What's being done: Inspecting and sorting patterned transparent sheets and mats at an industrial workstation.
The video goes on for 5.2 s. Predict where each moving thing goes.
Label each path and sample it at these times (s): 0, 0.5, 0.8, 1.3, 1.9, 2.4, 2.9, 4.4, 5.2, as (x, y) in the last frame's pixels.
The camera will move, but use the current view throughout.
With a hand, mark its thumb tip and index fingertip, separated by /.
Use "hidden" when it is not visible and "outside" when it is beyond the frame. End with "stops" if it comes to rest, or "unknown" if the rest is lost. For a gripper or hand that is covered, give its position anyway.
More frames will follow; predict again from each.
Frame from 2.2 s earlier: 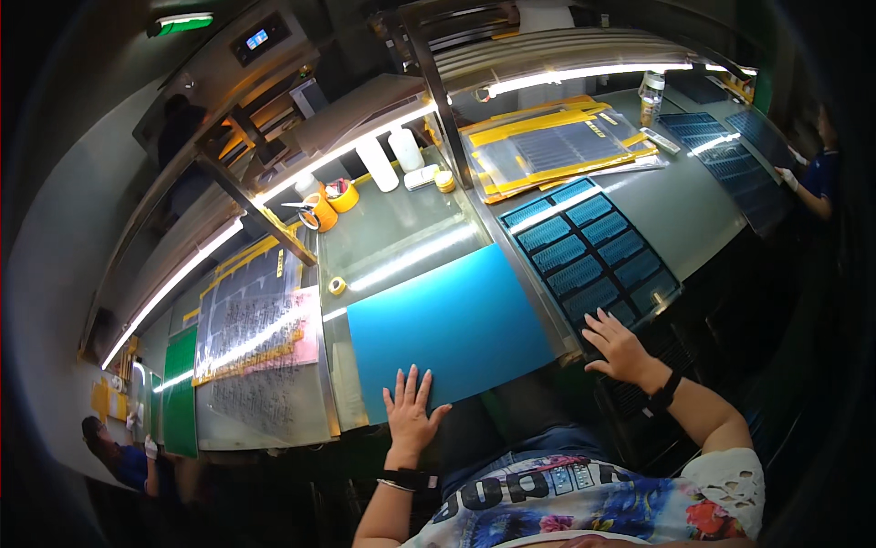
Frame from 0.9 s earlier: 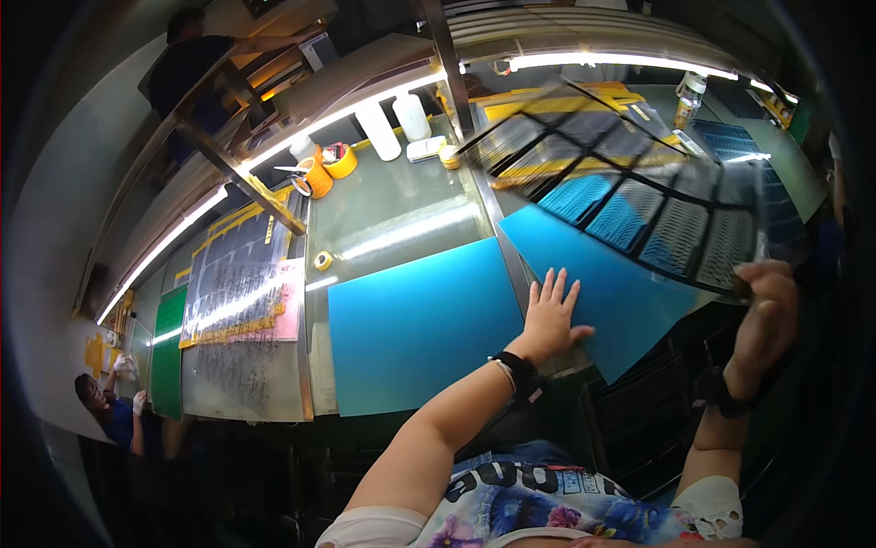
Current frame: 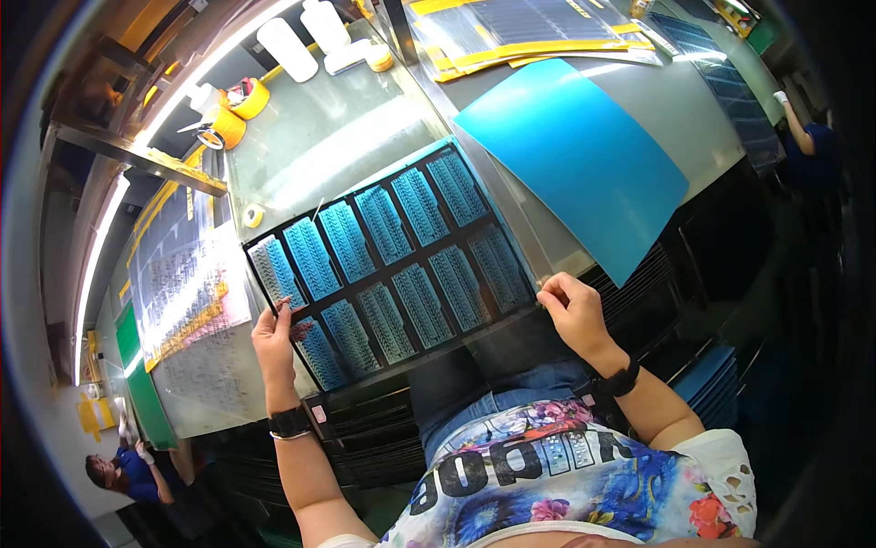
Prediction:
black-grid patterned transparent film: (387, 271) (385, 270) (385, 267) (404, 266) (402, 263) (401, 264) (402, 268) (399, 277) (405, 278)
left hand: (285, 307)/(290, 299) (283, 305)/(289, 298) (284, 303)/(289, 296) (293, 259)/(285, 265) (294, 256)/(281, 241) (303, 259)/(279, 242) (303, 261)/(278, 246) (473, 198)/(456, 159) (487, 208)/(462, 157)
right hand: (541, 297)/(545, 297) (539, 293)/(549, 290) (539, 287)/(549, 286) (551, 289)/(557, 288) (552, 288)/(560, 287) (481, 190)/(471, 152) (469, 180)/(462, 140) (543, 308)/(551, 321) (551, 305)/(561, 322)

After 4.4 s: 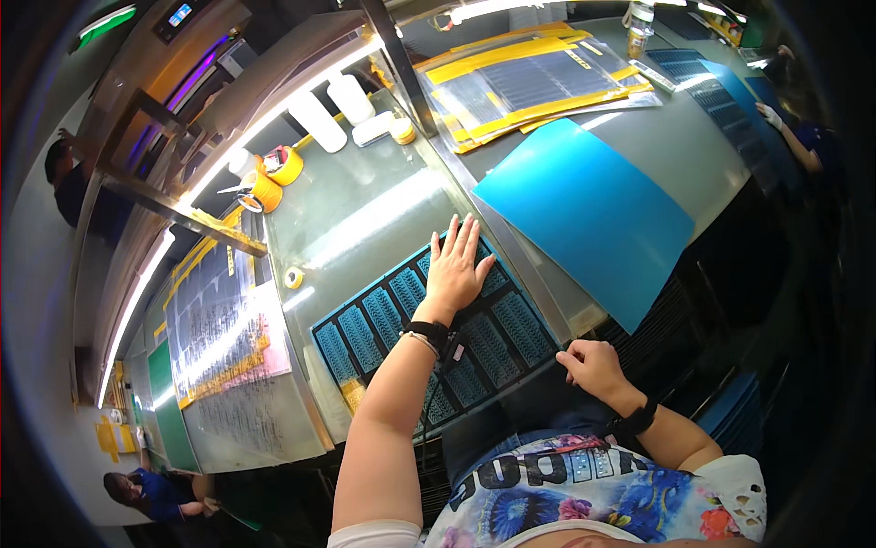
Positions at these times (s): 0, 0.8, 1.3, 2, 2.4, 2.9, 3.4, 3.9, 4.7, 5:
left hand: (494, 259)/(477, 224) (506, 268)/(482, 222) (555, 398)/(563, 345) (542, 391)/(552, 357) (548, 404)/(557, 354) (454, 322)/(423, 293) (374, 431)/(387, 440) (383, 441)/(391, 445) (397, 432)/(408, 438) (394, 434)/(407, 442)
right hand: (561, 355)/(569, 366) (567, 352)/(578, 366) (564, 356)/(561, 365) (557, 356)/(557, 363) (554, 363)/(556, 370) (548, 368)/(553, 374) (559, 353)/(564, 363) (572, 362)/(565, 356) (421, 326)/(398, 295) (409, 359)/(375, 333)

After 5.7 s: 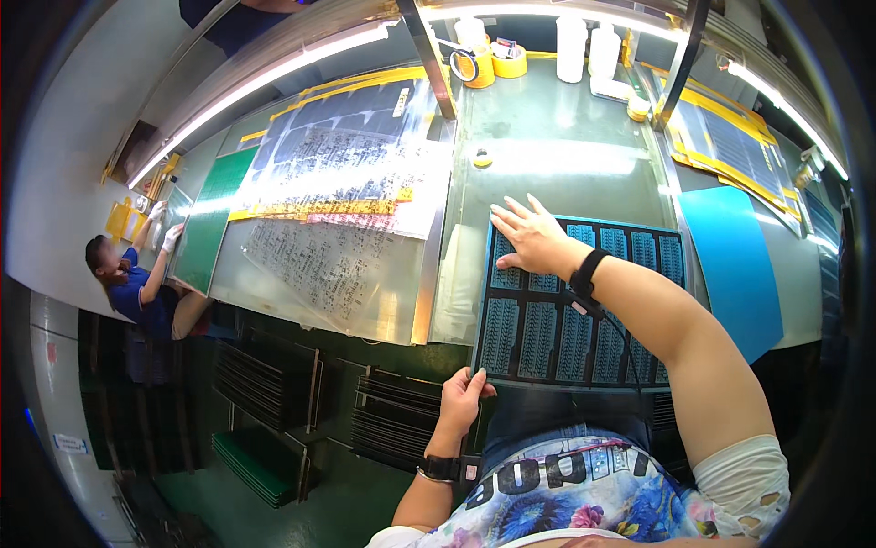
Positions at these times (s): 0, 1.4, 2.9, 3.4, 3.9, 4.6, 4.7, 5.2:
blue board: (732, 267) (732, 267) (732, 267) (720, 274) (722, 296) (796, 431) (786, 461) (718, 465)
left hand: (484, 371)/(487, 381) (588, 303)/(572, 255) (561, 354)/(548, 300) (552, 355)/(542, 290) (537, 344)/(530, 279) (538, 332)/(534, 272) (536, 330)/(531, 270) (528, 330)/(525, 267)

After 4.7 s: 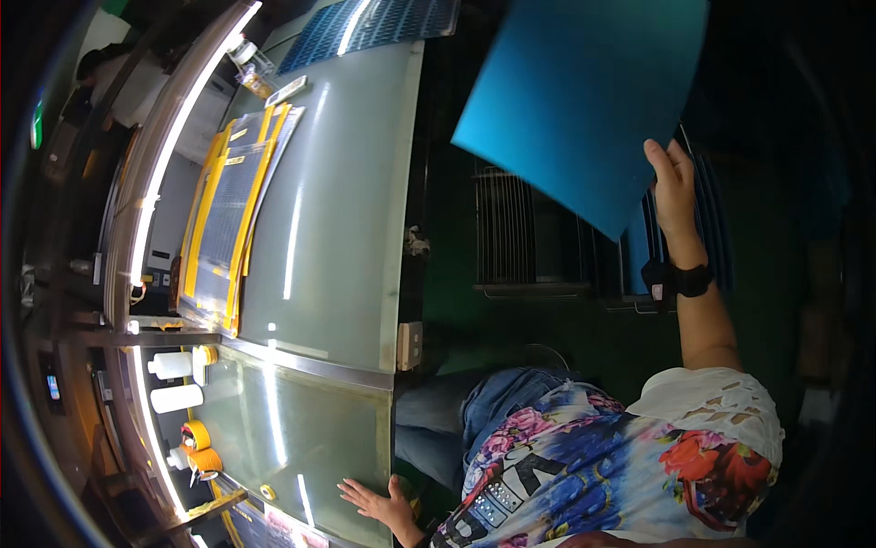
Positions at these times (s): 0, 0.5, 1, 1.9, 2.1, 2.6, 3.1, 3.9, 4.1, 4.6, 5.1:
blue board: (582, 103) (593, 172) (570, 204) (561, 196) (545, 203) hidden hidden hidden hidden hidden hidden
left hand: (397, 476)/(345, 479) (393, 488)/(341, 487) (384, 498)/(340, 495) (374, 488)/(331, 484) (376, 492)/(333, 490) (380, 492)/(345, 493) (426, 482)/(387, 489) (538, 467)/(549, 463) (484, 505)/(487, 502) outside outside
right hand: (647, 142)/(640, 155) (590, 222)/(596, 223) (566, 251)/(571, 250) (562, 243)/(566, 244) (559, 254)/(561, 254) (528, 336)/(530, 334) (425, 325)/(431, 328) (396, 411)/(381, 417) (397, 409)/(380, 416) (398, 422)/(381, 425) (293, 477)/(288, 472)

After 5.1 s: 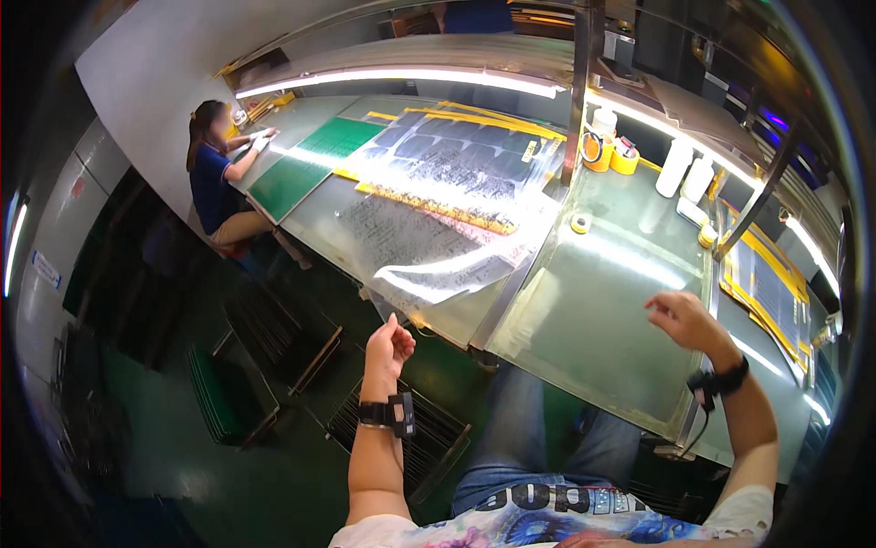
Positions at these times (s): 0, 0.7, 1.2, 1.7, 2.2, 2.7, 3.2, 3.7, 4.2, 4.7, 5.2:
clear film with black speckled print: (435, 240) (429, 233) (426, 244) (420, 233) (430, 224) (438, 236) (438, 240) (431, 246) (430, 216) (470, 189) (532, 310)
left hand: (390, 314)/(398, 331) (392, 292)/(397, 295) (391, 245)/(372, 232) (398, 267)/(378, 256) (397, 298)/(401, 316) (396, 312)/(397, 320) (386, 312)/(394, 323) (381, 312)/(385, 319) (390, 287)/(388, 287) (392, 291)/(396, 284) (408, 305)/(413, 293)
right hand: (654, 319)/(653, 309) (487, 290)/(477, 251) (469, 211)/(460, 203) (450, 249)/(428, 239) (439, 302)/(425, 286) (547, 210)/(551, 204) (541, 211)/(544, 218) (526, 213)/(529, 219) (523, 178)/(519, 175) (629, 199)/(620, 205) (675, 361)/(668, 365)

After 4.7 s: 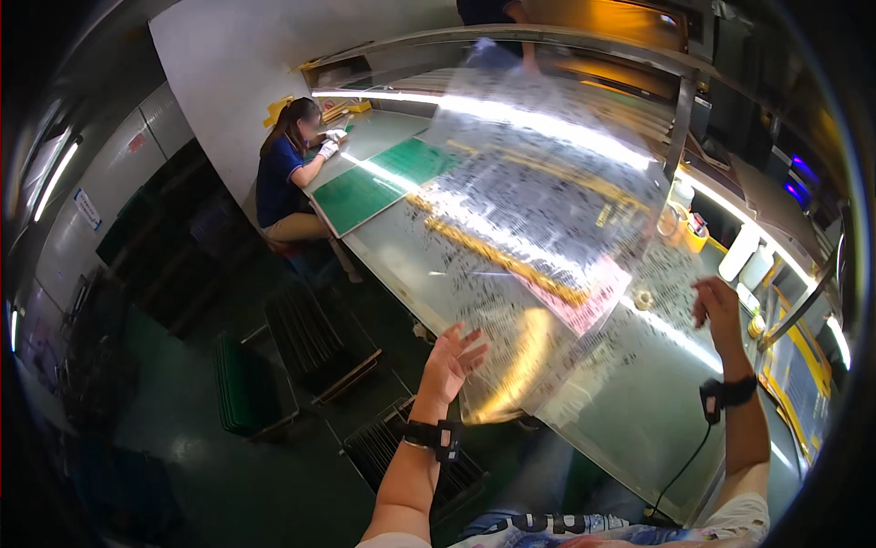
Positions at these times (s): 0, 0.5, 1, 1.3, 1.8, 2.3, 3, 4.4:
clear film with black speckled print: (554, 247) (590, 382) (561, 410) (542, 413) (437, 471) (474, 511) (486, 500) (501, 509)
left hand: (456, 335)/(459, 327) (475, 358)/(481, 345) (440, 402)/(443, 397) (425, 406)/(425, 411) (346, 472)/(345, 477) (426, 512)/(422, 512) (449, 510)/(445, 509) (447, 491)/(448, 486)
right hand: (703, 286)/(693, 290) (704, 447)/(697, 450) (686, 459)/(679, 457) (665, 465)/(663, 457) (574, 476)/(577, 452) (507, 478)/(506, 471) (523, 477)/(525, 472) (583, 452)/(579, 462)

